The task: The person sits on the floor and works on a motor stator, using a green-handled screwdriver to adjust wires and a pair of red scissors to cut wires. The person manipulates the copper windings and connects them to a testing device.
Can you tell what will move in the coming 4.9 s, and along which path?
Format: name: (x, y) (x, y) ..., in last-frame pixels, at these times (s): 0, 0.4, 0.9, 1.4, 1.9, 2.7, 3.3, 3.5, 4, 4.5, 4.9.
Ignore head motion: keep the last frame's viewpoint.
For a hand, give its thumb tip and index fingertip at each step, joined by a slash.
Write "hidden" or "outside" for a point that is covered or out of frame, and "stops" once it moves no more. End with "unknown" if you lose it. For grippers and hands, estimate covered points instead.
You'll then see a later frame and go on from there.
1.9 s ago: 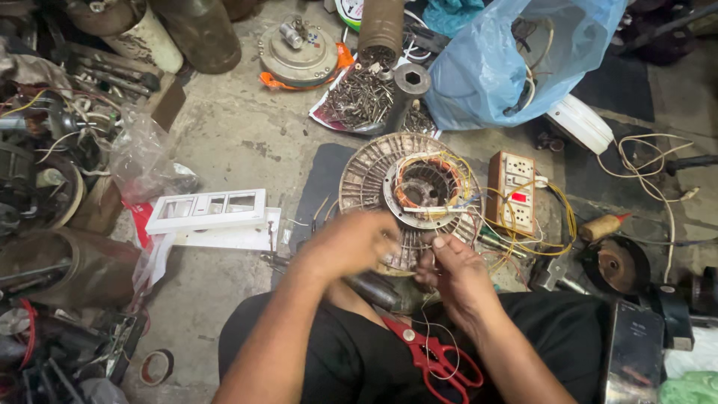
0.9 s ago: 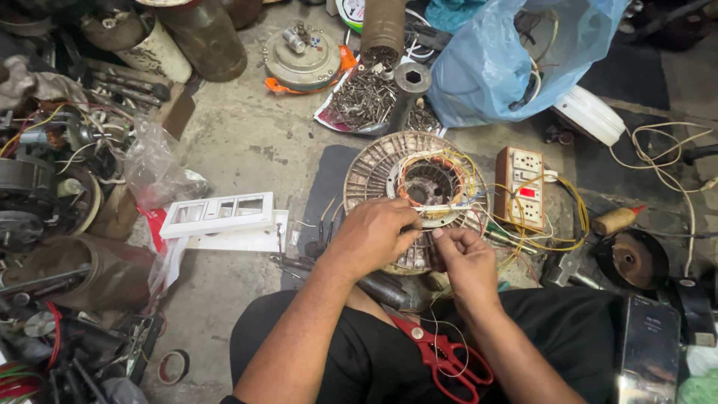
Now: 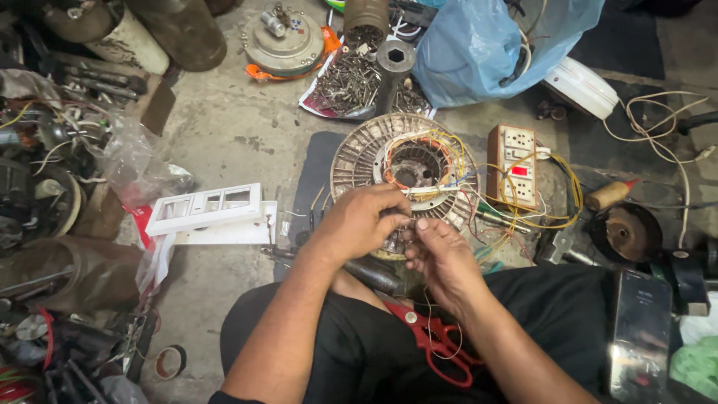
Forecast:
green-handled screwdriver: (492, 211) (492, 211) (492, 211) hidden hidden hidden (508, 253) (494, 287) (444, 265) (430, 246) (429, 246)
left hand: (405, 220)/(404, 209) (401, 220)/(399, 211) (401, 216)/(399, 208) (398, 214)/(395, 206) (404, 210)/(395, 203) (404, 208)/(395, 204) stops
right hand: (422, 220)/(412, 224) (425, 221)/(423, 224) (431, 213)/(421, 233) (488, 203)/(481, 211) (476, 208)/(484, 200) (477, 220)/(483, 218) (530, 263)/(535, 239) (519, 308)/(506, 270) (448, 283)/(440, 251) (430, 254)/(432, 223) (430, 255)/(431, 224)

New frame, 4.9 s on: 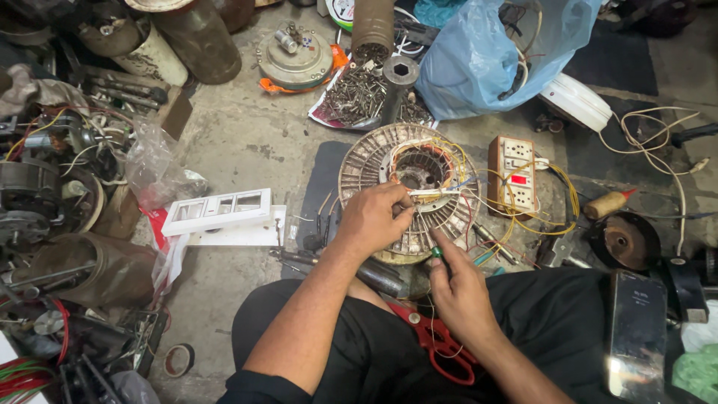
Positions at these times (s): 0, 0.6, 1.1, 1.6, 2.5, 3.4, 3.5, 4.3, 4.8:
green-handled screwdriver: (434, 248) (436, 247) (434, 239) (435, 245) (423, 244) (432, 249) (430, 247) (422, 242) (425, 268)
thin white thread: (432, 309) (432, 309) (432, 315) (431, 318) (433, 329) stops
left hand: (412, 211)/(404, 206) (413, 210)/(406, 205) (413, 210)/(411, 204) (411, 211)/(408, 208) (393, 201)/(408, 189) (393, 203)/(406, 191) (393, 202)/(406, 191) (391, 203)/(406, 188) (404, 177)/(389, 145)
right hand: (435, 259)/(435, 229) (438, 263)/(436, 231) (436, 258)/(432, 224) (438, 264)/(434, 227) (419, 256)/(425, 229) (432, 261)/(433, 239) (429, 257)/(430, 233) (418, 252)/(424, 232) (420, 282)/(424, 263)

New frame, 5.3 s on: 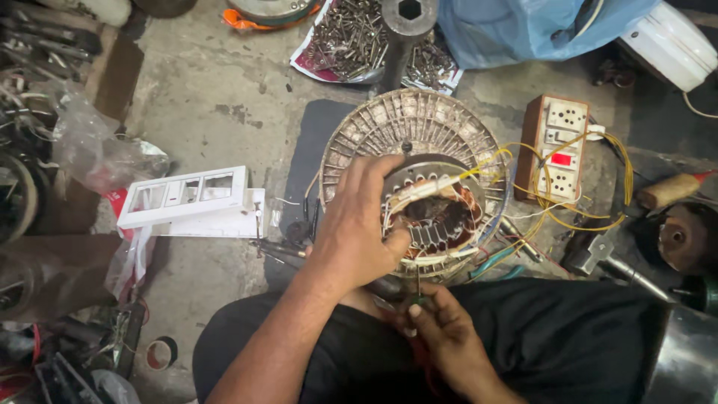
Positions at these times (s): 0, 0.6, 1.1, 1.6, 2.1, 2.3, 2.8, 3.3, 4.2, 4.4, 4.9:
green-handled screwdriver: (417, 299) (426, 275) (421, 271) (430, 275) (437, 289) (451, 271) (408, 248) stops
motor stator with copper windings: (433, 213) (416, 180) (406, 170) stops
thin white thread: (423, 356) (423, 356) (423, 356) (423, 356) (423, 356) (423, 356) (423, 356) (423, 356) (423, 356) (423, 356) (415, 343)
left hand: (399, 225)/(396, 155) (391, 186)/(376, 128) (399, 200)/(400, 189) (422, 178)/(421, 168) (396, 183)/(400, 162) (394, 180)/(408, 170) (399, 200)/(405, 184) (422, 233)/(429, 225) (415, 218)/(404, 201) stops
right hand: (410, 307)/(403, 287) (417, 287)/(413, 270) (411, 280)/(408, 263) (421, 284)/(415, 266) (427, 296)/(422, 274) (432, 277)/(441, 251) (421, 260)/(437, 221) (436, 206)/(430, 213) (439, 215)/(449, 201) (479, 246)/(485, 235) (439, 322)/(443, 317)

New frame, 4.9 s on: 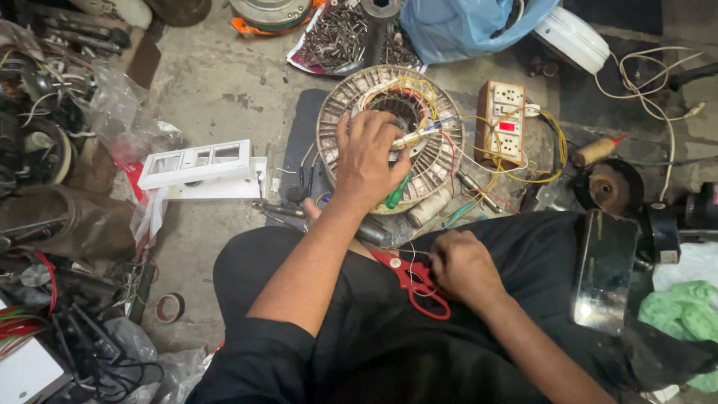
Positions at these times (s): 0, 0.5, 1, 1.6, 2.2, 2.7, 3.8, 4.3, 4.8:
thin white thread: (413, 258) (428, 237) (425, 238) (425, 205) (440, 160) (437, 159) (436, 160) (433, 158) (432, 151)
left hand: (407, 151)/(398, 135) (378, 156)/(382, 134) (410, 231)/(411, 227) (406, 199)/(407, 189) (380, 153)/(404, 107) (394, 148)/(403, 137) (413, 137)/(408, 131) (417, 137)/(402, 130) (421, 138)/(403, 132)
right hand: (432, 255)/(436, 251) (454, 238)/(451, 238) (439, 241)/(437, 235) (431, 209)/(427, 209) (451, 169)/(449, 173) (443, 171)/(442, 173) (433, 174)/(432, 171) (427, 170)/(428, 170) (421, 163)/(421, 162)

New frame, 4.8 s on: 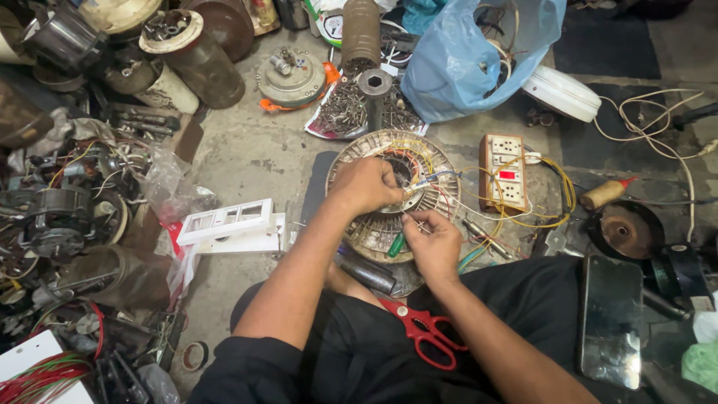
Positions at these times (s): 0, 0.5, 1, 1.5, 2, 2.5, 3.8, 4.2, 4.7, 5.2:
thin white thread: (405, 209) (405, 208) (402, 215) (398, 211) (394, 210) (393, 209) (397, 229) (392, 213) (384, 206) (387, 217)
left hand: (401, 197)/(386, 193) (399, 198)/(388, 189) (400, 196)/(388, 182) (399, 198)/(390, 187) (382, 179)/(380, 173) (382, 188)/(391, 183) (367, 228)/(376, 211) (334, 206)/(338, 194) (336, 208)/(339, 198) (360, 232)/(364, 213)
right hand: (406, 219)/(407, 218) (409, 212)/(410, 217) (401, 225)/(404, 228) (396, 221)/(400, 226) (400, 215)/(404, 220) (395, 218)/(399, 221) (408, 243)/(410, 248) (396, 221)/(402, 230) (389, 213)/(393, 222) (394, 227)/(395, 229)

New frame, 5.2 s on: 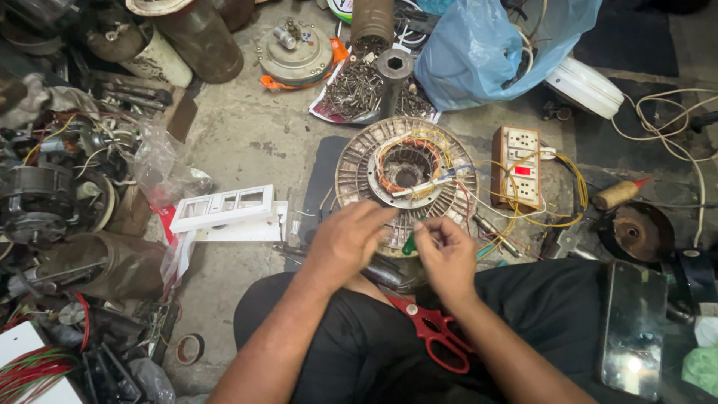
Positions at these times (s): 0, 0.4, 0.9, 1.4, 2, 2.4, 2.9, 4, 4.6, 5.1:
green-handled screwdriver: (412, 239) (425, 238) (448, 252) (432, 263) (424, 235) (442, 211) (437, 236) (448, 214) stops
thin white thread: (413, 218) (412, 227) hidden hidden hidden hidden hidden (418, 236) (419, 229) (414, 215)
left hand: (387, 235)/(392, 214) (395, 245)/(406, 235) (411, 233)/(413, 224) (409, 231)/(412, 224) (407, 231)/(409, 222) (405, 229)/(411, 218) (407, 226)/(409, 221) (402, 238)/(407, 230) (371, 206)/(371, 194) (369, 210)/(371, 199)
right hand: (417, 227)/(417, 230) (420, 240)/(424, 233) (443, 261)/(447, 236) (434, 286)/(430, 247) (422, 249)/(423, 228) (454, 223)/(444, 207) (446, 249)/(441, 231) (425, 253)/(426, 249) (422, 238)/(424, 246) (417, 223)/(417, 230)

